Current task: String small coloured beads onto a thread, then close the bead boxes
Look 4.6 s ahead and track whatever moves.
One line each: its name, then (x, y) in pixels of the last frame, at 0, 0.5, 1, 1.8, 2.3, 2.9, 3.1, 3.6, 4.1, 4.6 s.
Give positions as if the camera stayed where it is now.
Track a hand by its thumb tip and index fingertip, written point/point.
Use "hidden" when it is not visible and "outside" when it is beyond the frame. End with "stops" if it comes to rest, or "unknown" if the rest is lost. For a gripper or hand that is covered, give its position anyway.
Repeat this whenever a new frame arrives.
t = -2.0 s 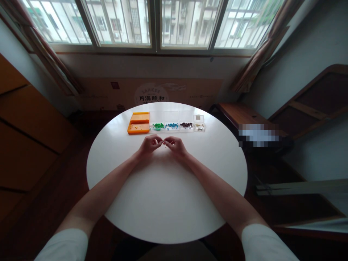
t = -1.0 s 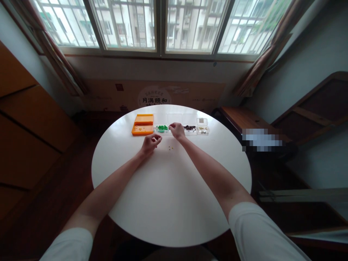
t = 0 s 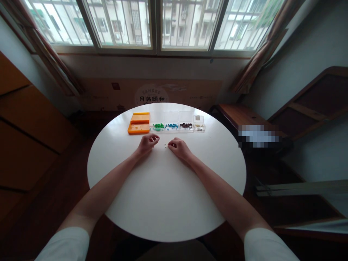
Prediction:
left hand: (160, 139)/(159, 140) (165, 145)/(165, 145) (166, 145)/(165, 145) (165, 145)/(165, 145) (165, 146)/(164, 146) (165, 146)/(164, 147) (165, 146)/(164, 147) (165, 146)/(164, 147) (165, 145)/(164, 146) (163, 143)/(162, 144)
right hand: (170, 146)/(168, 147) (167, 144)/(166, 143) (166, 145)/(166, 145) (166, 145)/(166, 145) (166, 145)/(166, 145) (166, 145)/(166, 146) (166, 145)/(166, 146) (166, 146)/(166, 146) (166, 145)/(166, 145) (176, 131)/(176, 131)

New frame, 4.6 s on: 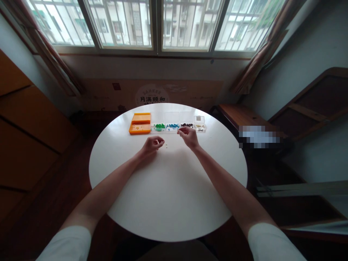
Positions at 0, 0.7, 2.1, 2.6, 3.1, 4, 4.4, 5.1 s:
left hand: (165, 143)/(163, 144) (155, 134)/(154, 139) (164, 143)/(164, 142) (165, 143)/(164, 143) (165, 144)/(165, 143) (165, 144)/(166, 144) (163, 144)/(164, 144) (163, 145)/(163, 145)
right hand: (177, 131)/(177, 131) (157, 126)/(155, 124) (168, 143)/(167, 141) (168, 142)/(167, 142) (168, 142)/(166, 142) (167, 143)/(166, 143) (170, 138)/(170, 139) (197, 127)/(196, 124)

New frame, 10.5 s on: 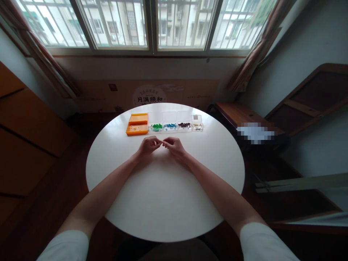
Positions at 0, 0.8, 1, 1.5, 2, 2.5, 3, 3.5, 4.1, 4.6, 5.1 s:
orange plastic case: (138, 125) (137, 125) (136, 125) (133, 132) (134, 133) (135, 133) (133, 132) (139, 138) stops
left hand: (161, 144)/(161, 144) (143, 135)/(142, 130) (142, 137)/(141, 132) (139, 128)/(138, 129) (117, 124)/(109, 123) (116, 123)/(113, 124) (107, 122)/(111, 123) (137, 124)/(137, 124) (126, 129)/(128, 124) (119, 127)/(125, 134) (121, 127)/(123, 120)
right hand: (162, 143)/(162, 143) (189, 125)/(189, 126) (198, 124)/(197, 125) (163, 133)/(159, 129) (149, 149)/(147, 137) (148, 150)/(147, 137) (149, 149)/(147, 136) (158, 134)/(157, 128) (157, 134)/(156, 131) (154, 117)/(151, 107) (154, 114)/(151, 113)

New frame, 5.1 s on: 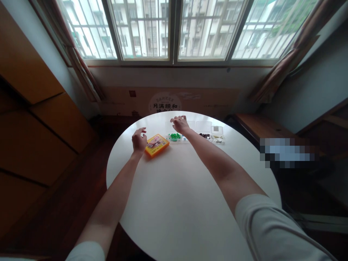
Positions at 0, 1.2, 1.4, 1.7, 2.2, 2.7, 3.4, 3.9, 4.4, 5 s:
orange plastic case: (157, 146) (150, 143) (149, 144) (153, 141) (168, 149) stops
clear box of green beads: (175, 136) (174, 142) (174, 140) (173, 138) (170, 142) (170, 146) stops
clear box of blue beads: (191, 137) (191, 137) (191, 137) (191, 137) (191, 137) (188, 137) (188, 140) (187, 143) (190, 143) (170, 141)
left hand: (143, 135)/(146, 128) (157, 147)/(150, 137) (156, 146)/(148, 136) (157, 145)/(149, 132) (169, 149)/(167, 135) (167, 147)/(166, 137) (167, 148)/(166, 137) (167, 148)/(163, 136) (167, 149)/(162, 136) (166, 146)/(162, 130)
right hand: (174, 124)/(171, 123) (173, 144)/(169, 137) (173, 145)/(170, 137) (171, 142)/(171, 134) (168, 144)/(169, 138) (187, 129)/(183, 121) (184, 139)/(184, 135) (187, 148)/(183, 141) (191, 148)/(187, 137) (172, 146)/(166, 131)

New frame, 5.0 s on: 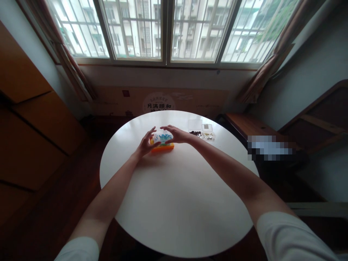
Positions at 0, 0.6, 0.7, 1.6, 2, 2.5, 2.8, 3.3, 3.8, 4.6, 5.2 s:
clear box of dark brown beads: (195, 134) (195, 135) (195, 135) (194, 137) (188, 132) (162, 134) stops
small clear box of metal findings: (207, 134) (207, 134) (207, 134) (207, 134) (207, 134) (207, 134) (207, 134) (204, 132) (205, 133) (204, 137) (190, 133)
right hand: (165, 142)/(159, 128) (193, 126)/(193, 122) (194, 125)/(194, 122) (193, 142)/(192, 136) (185, 136)/(185, 129) (160, 138)/(157, 129) (192, 122)/(192, 117) (205, 129)/(203, 126) (205, 131)/(203, 124) (203, 140)/(204, 132) (188, 138)/(187, 129)

